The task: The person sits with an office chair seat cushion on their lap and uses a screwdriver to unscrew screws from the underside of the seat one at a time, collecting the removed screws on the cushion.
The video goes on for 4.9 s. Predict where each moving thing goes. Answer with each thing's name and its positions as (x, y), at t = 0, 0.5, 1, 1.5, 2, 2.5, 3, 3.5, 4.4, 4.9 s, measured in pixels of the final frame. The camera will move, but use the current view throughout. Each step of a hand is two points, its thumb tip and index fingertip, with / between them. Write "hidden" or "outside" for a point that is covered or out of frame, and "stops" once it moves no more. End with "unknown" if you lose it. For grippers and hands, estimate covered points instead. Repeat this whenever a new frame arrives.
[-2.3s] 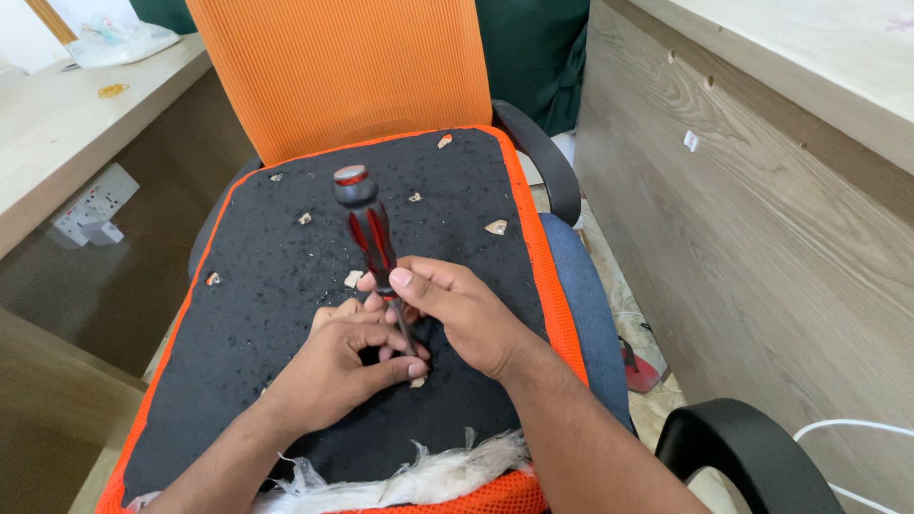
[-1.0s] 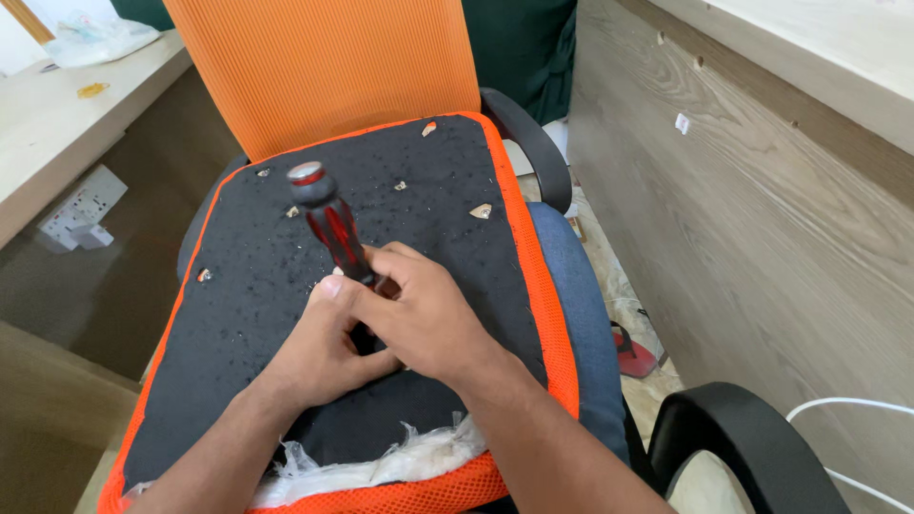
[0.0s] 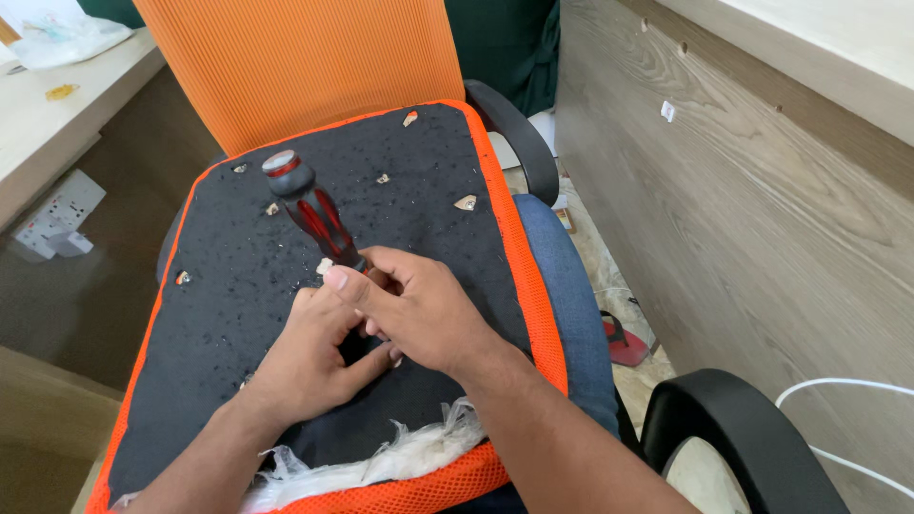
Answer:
red and black screwdriver: (327, 234) (344, 235) (346, 254) (354, 256) (335, 253) (333, 249) (332, 262) (343, 249) (345, 256) (341, 256)
left hand: (395, 357)/(382, 334) (390, 363)/(387, 332) (389, 362)/(395, 331) (392, 360)/(394, 327) (389, 355)/(390, 342) (397, 363)/(384, 342) (403, 365)/(387, 350) (400, 364)/(380, 347) (401, 364)/(389, 349) (401, 368)/(386, 357)
right hand: (337, 272)/(355, 305) (339, 277)/(350, 279) (343, 296)/(348, 298) (344, 295)/(363, 306) (341, 299)/(351, 312) (365, 322)/(373, 301) (370, 329)/(367, 317) (375, 326)/(370, 315) (378, 325)/(378, 297) (376, 326)/(375, 302)

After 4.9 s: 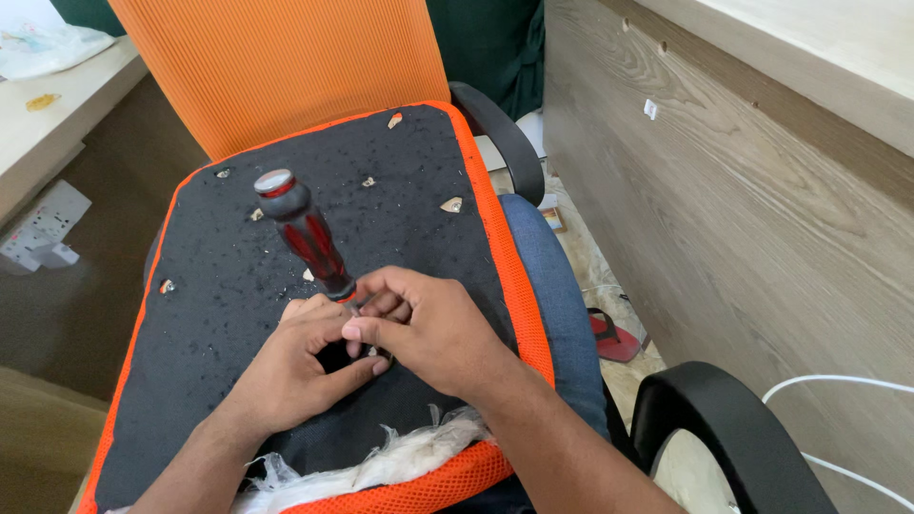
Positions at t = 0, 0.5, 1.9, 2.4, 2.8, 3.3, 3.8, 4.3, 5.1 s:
red and black screwdriver: (318, 257) (325, 253) (345, 226) (353, 219) (351, 212) (386, 230) (377, 219) (381, 180) (407, 169)
left hand: (383, 369)/(368, 357) (382, 367)/(372, 352) (377, 365)/(382, 338) (389, 357)/(381, 330) (393, 352)/(383, 331) (397, 329)/(371, 326) (392, 342)/(383, 325) (387, 324)/(388, 299) (395, 314)/(377, 308)
right hand: (356, 327)/(355, 302) (356, 317)/(342, 317) (366, 290)/(359, 269) (371, 285)/(362, 263) (365, 273)/(358, 256) (369, 256)/(369, 242) (372, 248)/(372, 238) (360, 232)/(356, 221) (382, 223)/(386, 215)

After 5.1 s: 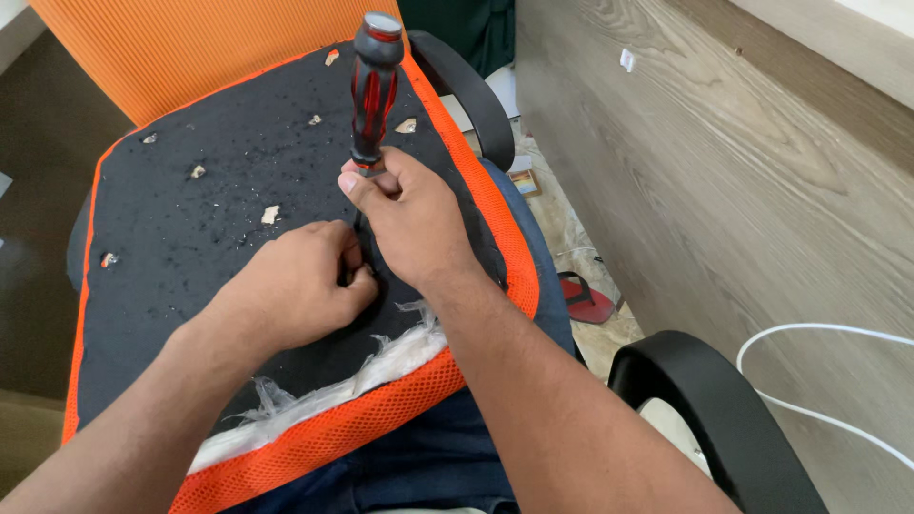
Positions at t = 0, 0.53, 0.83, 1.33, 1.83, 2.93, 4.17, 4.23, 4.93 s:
red and black screwdriver: (370, 121) (352, 130) (352, 132) (346, 119) (83, 224) (111, 248) (109, 241) (112, 239) (100, 261)
left hand: (364, 280)/(345, 274) (375, 265)/(349, 257) (376, 278)/(355, 270) (262, 254)/(251, 262) (198, 349)/(199, 322) (206, 344)/(217, 335) (206, 351)/(202, 337) (206, 350)/(203, 338) (215, 347)/(207, 338)
right hand: (345, 181)/(349, 173) (342, 191)/(341, 187) (339, 191)/(339, 181) (321, 181)/(323, 186) (115, 304)/(114, 293) (100, 298)/(118, 240) (122, 283)/(111, 243) (115, 286)/(108, 241) (132, 301)/(126, 264)

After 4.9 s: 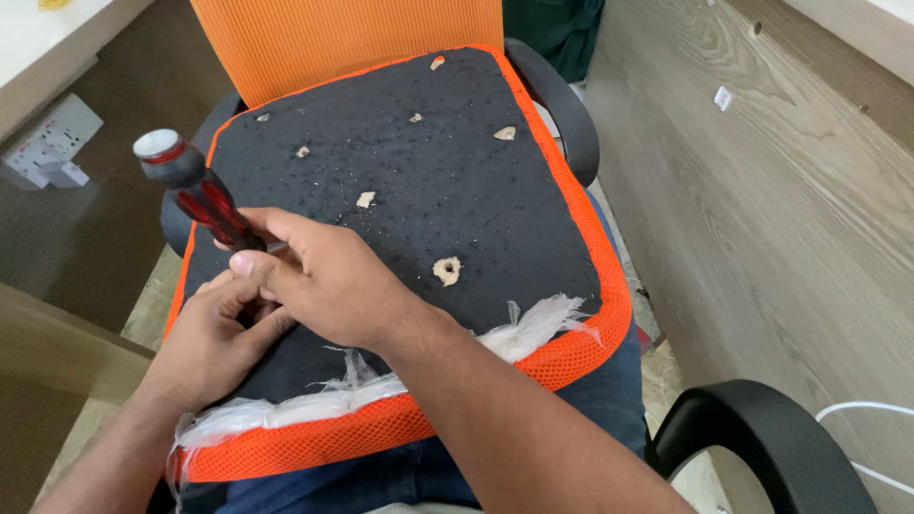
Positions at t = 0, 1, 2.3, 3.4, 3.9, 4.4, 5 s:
red and black screwdriver: (219, 217) (270, 210) (274, 206) (352, 190) stops
small black screw: hidden hidden (309, 307) (342, 317) stops
left hand: (292, 315)/(284, 304) (301, 322)/(289, 311) (300, 326)/(294, 312) (306, 287)/(294, 294) (317, 300)/(284, 313) (301, 311)/(293, 298) (311, 310)/(291, 307)
right hand: (243, 260)/(237, 223) (277, 278)/(276, 230) (303, 270)/(287, 248) (342, 264)/(348, 256) stops

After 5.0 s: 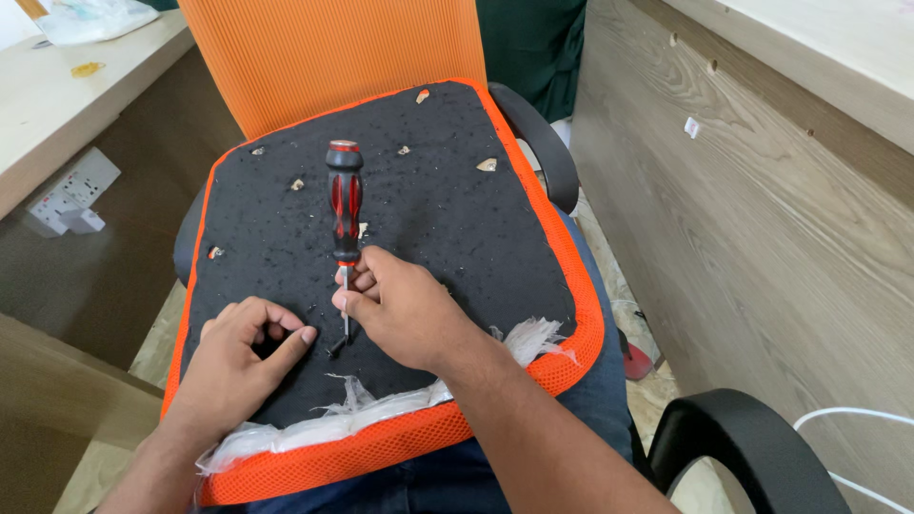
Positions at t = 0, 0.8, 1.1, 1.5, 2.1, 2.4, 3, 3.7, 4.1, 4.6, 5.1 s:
red and black screwdriver: (346, 228) (348, 226) (346, 224) (351, 222) (359, 216) (361, 220) (362, 216) (365, 219) (403, 200) (425, 183) (424, 181)
small black screw: (338, 347) (341, 347) (338, 345) (337, 345) (336, 343) (339, 343) (338, 340) (341, 344) (368, 320) (380, 303) (376, 301)
left hand: (309, 337)/(291, 335) (308, 342)/(308, 327) (316, 309)/(295, 322) (307, 331)/(299, 327) (301, 346)/(305, 329) (320, 316)/(294, 328) (296, 342)/(303, 328) (303, 302)/(293, 306) (321, 327)/(320, 318) (317, 331)/(311, 328) (317, 318)/(299, 333)
right hand: (340, 296)/(349, 288) (342, 298)/(349, 285) (340, 294)/(348, 284) (342, 292)/(349, 283) (344, 288)/(351, 281) (345, 289)/(353, 278) (346, 287)/(355, 281) (349, 287)/(355, 280) (371, 264)/(379, 258) (393, 241)/(399, 232) (392, 238)/(397, 232)

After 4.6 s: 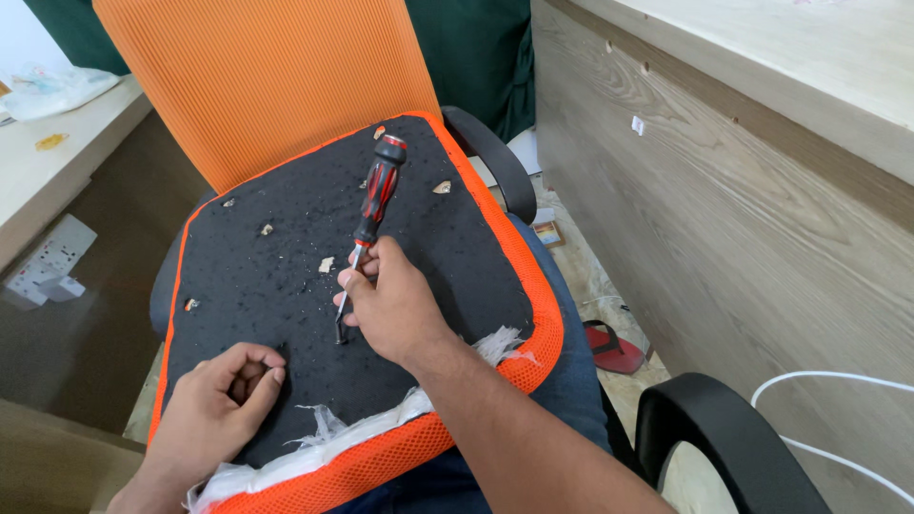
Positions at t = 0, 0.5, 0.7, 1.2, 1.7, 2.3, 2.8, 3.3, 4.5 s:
left hand: (285, 371)/(280, 369) (284, 359)/(269, 376) (278, 384)/(278, 372) (283, 345)/(263, 388) (275, 386)/(263, 383) (276, 378)/(269, 366) (284, 362)/(262, 363) (274, 381)/(266, 367) (270, 369)/(266, 355)

